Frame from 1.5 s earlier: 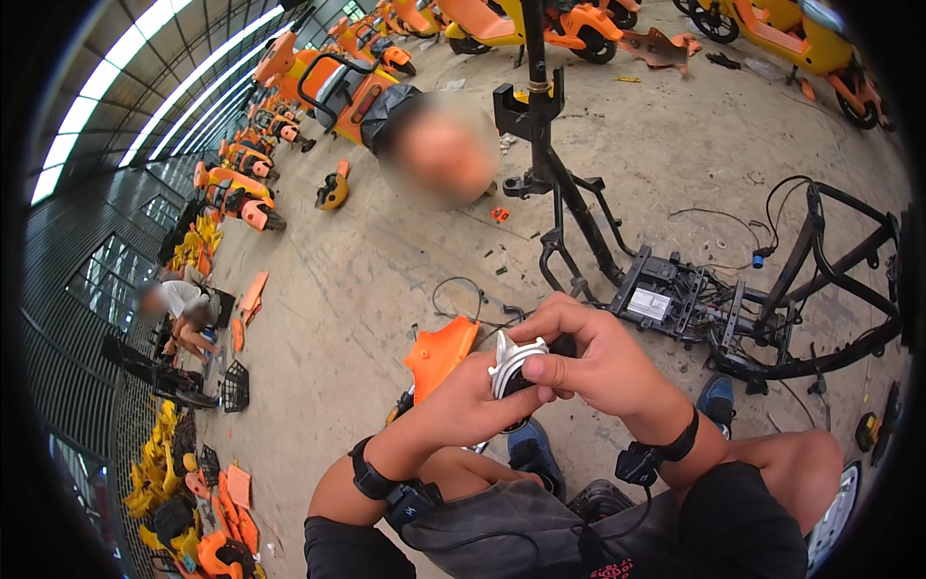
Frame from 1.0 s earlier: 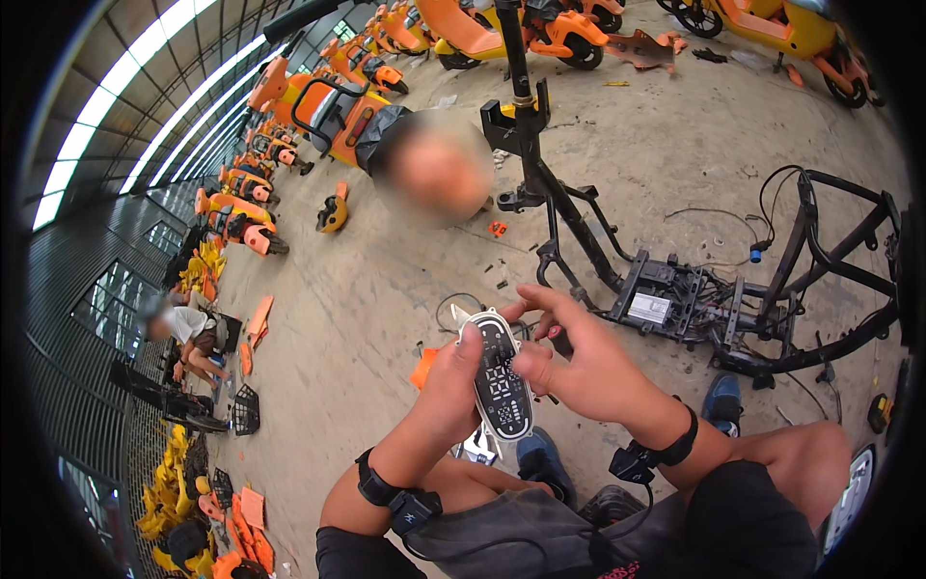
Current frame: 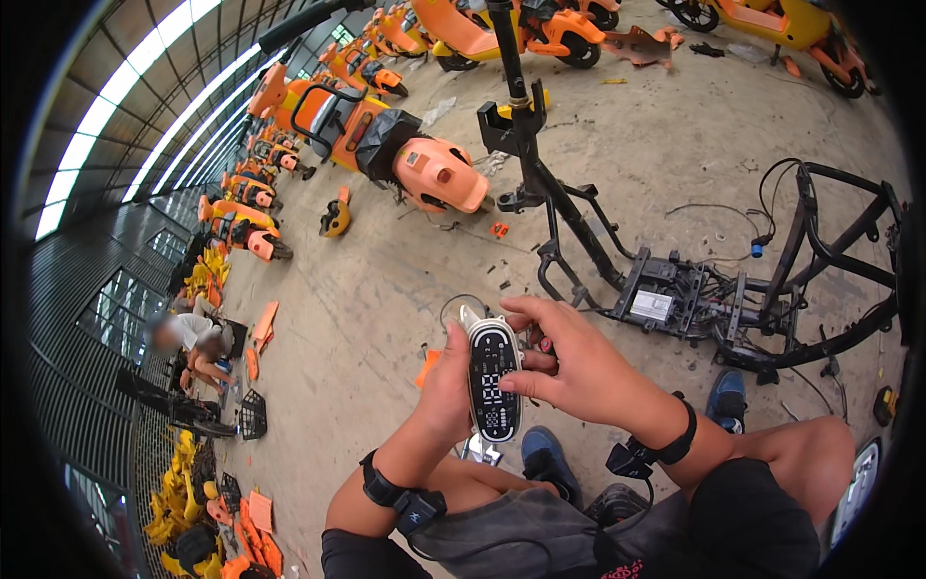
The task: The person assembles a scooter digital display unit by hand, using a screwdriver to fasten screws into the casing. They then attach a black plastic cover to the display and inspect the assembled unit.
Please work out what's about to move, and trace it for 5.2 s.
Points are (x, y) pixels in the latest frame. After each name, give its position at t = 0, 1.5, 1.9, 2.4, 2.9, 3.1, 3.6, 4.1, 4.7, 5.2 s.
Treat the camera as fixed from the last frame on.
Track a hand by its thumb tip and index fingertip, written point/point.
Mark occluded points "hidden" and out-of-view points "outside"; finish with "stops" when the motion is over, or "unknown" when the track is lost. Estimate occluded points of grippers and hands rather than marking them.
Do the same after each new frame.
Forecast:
white-cased digital display unit: (493, 379) (501, 382) (494, 370) (468, 350) (468, 359) (473, 361) (464, 361) (483, 348) (491, 343) (491, 346)
black oval plastic cover: hidden hidden hidden (585, 373) (585, 373) (581, 373) (558, 355) (493, 304) (476, 345) (471, 351)
red and black screwdriver: (543, 345) hidden hidden hidden hidden (647, 378) (623, 366) (570, 340) hidden hidden
left hand: (447, 315)/(525, 318) (454, 314)/(534, 345) (449, 306)/(520, 313) (414, 302)/(473, 299) (418, 303)/(480, 302) (425, 311)/(483, 312) (416, 313)/(474, 308) (434, 301)/(491, 297) (504, 318)/(498, 299) (507, 328)/(500, 299)
right hand: (506, 388)/(507, 304) (504, 410)/(497, 309) (513, 395)/(522, 286) (527, 362)/(534, 294) (617, 381)/(616, 371) (608, 375)/(602, 373) (582, 363)/(583, 356) (555, 275)/(543, 275) (517, 329)/(517, 321) (518, 337)/(515, 322)

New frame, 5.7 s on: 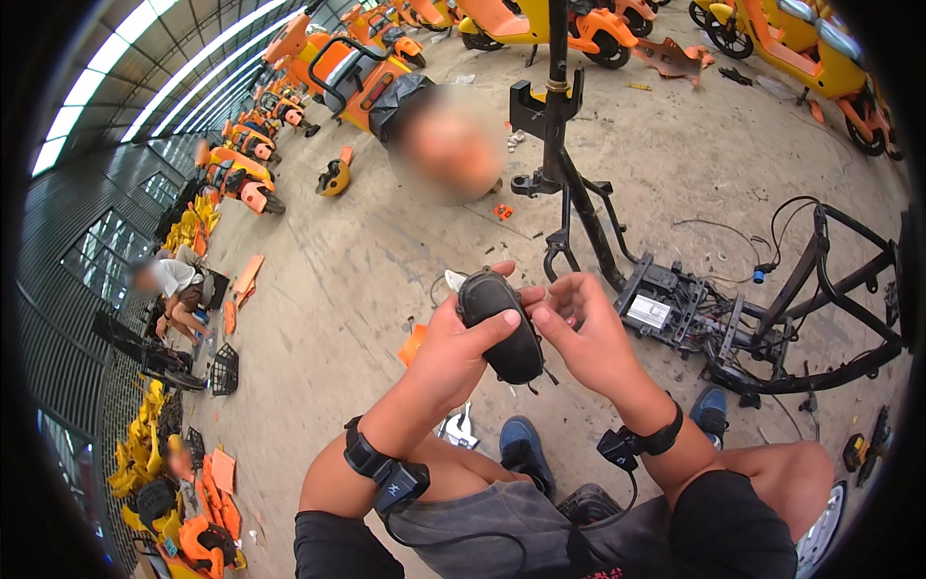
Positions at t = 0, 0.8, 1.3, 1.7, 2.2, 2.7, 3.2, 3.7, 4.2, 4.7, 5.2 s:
white-cased digital display unit: (495, 323) (485, 321) (472, 311) (490, 297) (497, 320) (533, 356) (500, 322) (489, 314) (490, 317) (484, 321) (479, 315)
black oval plastic cover: (501, 327) (492, 328) (457, 320) (465, 309) (482, 335) (557, 364) (532, 338) (520, 330) (510, 326) (496, 320) (490, 311)
red and black screwdriver: hidden hidden hidden (553, 377) (564, 360) (578, 339) (593, 313) (577, 334) (563, 351) (560, 365) (544, 385)
left hand: (519, 311)/(508, 267) (493, 295)/(492, 254) (474, 281)/(472, 249) (499, 282)/(489, 250) (528, 315)/(528, 273) (560, 383)/(560, 354) (501, 344)/(524, 295) (477, 347)/(485, 295) (491, 312)/(490, 294) (489, 293)/(494, 271) (482, 281)/(480, 263)
right hand: (534, 314)/(545, 287) (514, 351)/(514, 339) (508, 352)/(510, 344) (524, 338)/(522, 338) (571, 294)/(563, 273) (540, 381)/(537, 340) (539, 356)/(558, 296) (511, 370)/(533, 337) (517, 355)/(526, 340) (553, 299)/(512, 326) (514, 334)/(492, 361)

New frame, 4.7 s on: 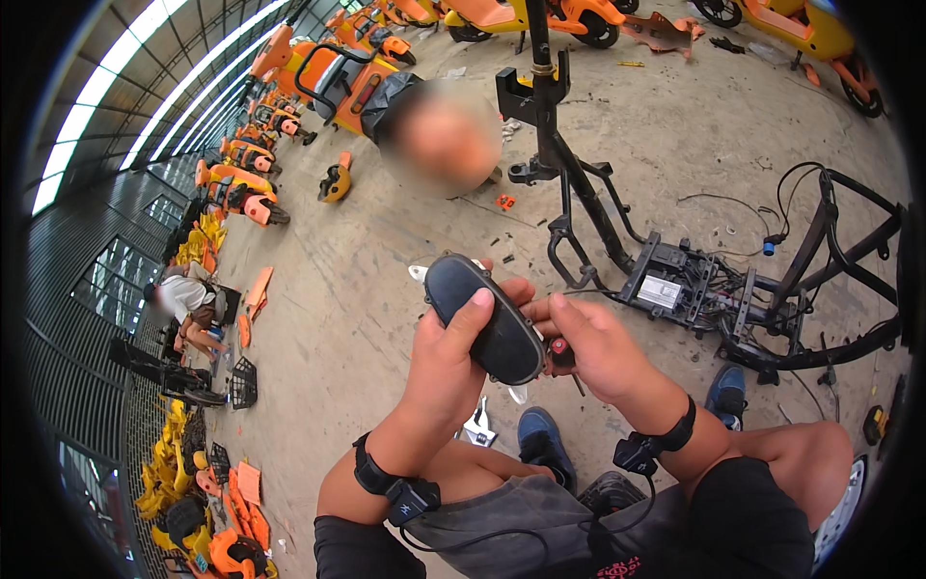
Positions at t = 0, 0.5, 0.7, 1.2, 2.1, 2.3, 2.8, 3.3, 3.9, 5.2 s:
white-cased digital display unit: (482, 318) (478, 312) (486, 306) (482, 307) (531, 343) (530, 334) (524, 319) (515, 308) (523, 292) (535, 305)
black oval plastic cover: (485, 320) (479, 310) (488, 305) (485, 303) (537, 351) (535, 340) (532, 325) (521, 312) (530, 299) (542, 311)
red and black screwdriver: (564, 358) (550, 380) (558, 378) hidden hidden hidden hidden (646, 378) hidden hidden
left hand: (483, 290)/(490, 266) (476, 277)/(476, 259) (483, 284)/(498, 277) (475, 280)/(498, 267) (562, 357)/(566, 354) (548, 329)/(561, 334) (537, 321)/(541, 333) (529, 328)/(531, 353) (539, 314)/(538, 345) (544, 298)/(571, 290)
right hand: (552, 291)/(513, 320) (514, 329)/(495, 358) (529, 318)/(508, 350) (515, 327)/(500, 356) (541, 308)/(536, 321) (545, 292)/(538, 310) (580, 313)/(589, 321) (606, 389)/(606, 387) (611, 365)/(610, 362) (595, 250)/(592, 231)

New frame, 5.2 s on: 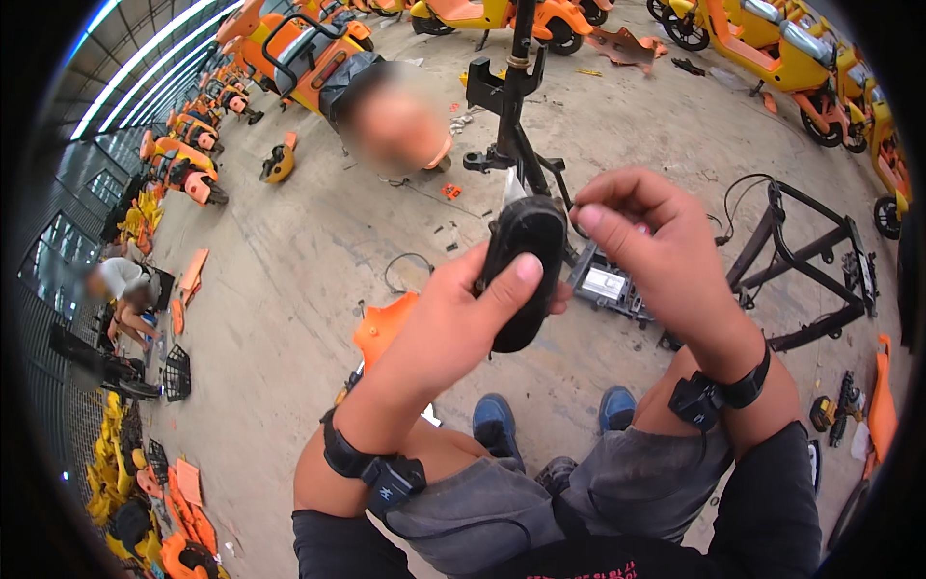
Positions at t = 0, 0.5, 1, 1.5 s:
white-cased digital display unit: (518, 266) (552, 201) (539, 198) (539, 207)
black oval plastic cover: (525, 272) (554, 208) (543, 205) (545, 214)
small metal screw: (573, 208) (574, 159) (560, 151) (565, 160)
left hand: (536, 255)/(548, 256) (568, 195)/(575, 201) (559, 196)/(563, 197) (561, 208)/(564, 214)
right hand: (582, 214)/(576, 199) (588, 165)/(584, 159) (574, 164)/(569, 156) (579, 160)/(569, 157)

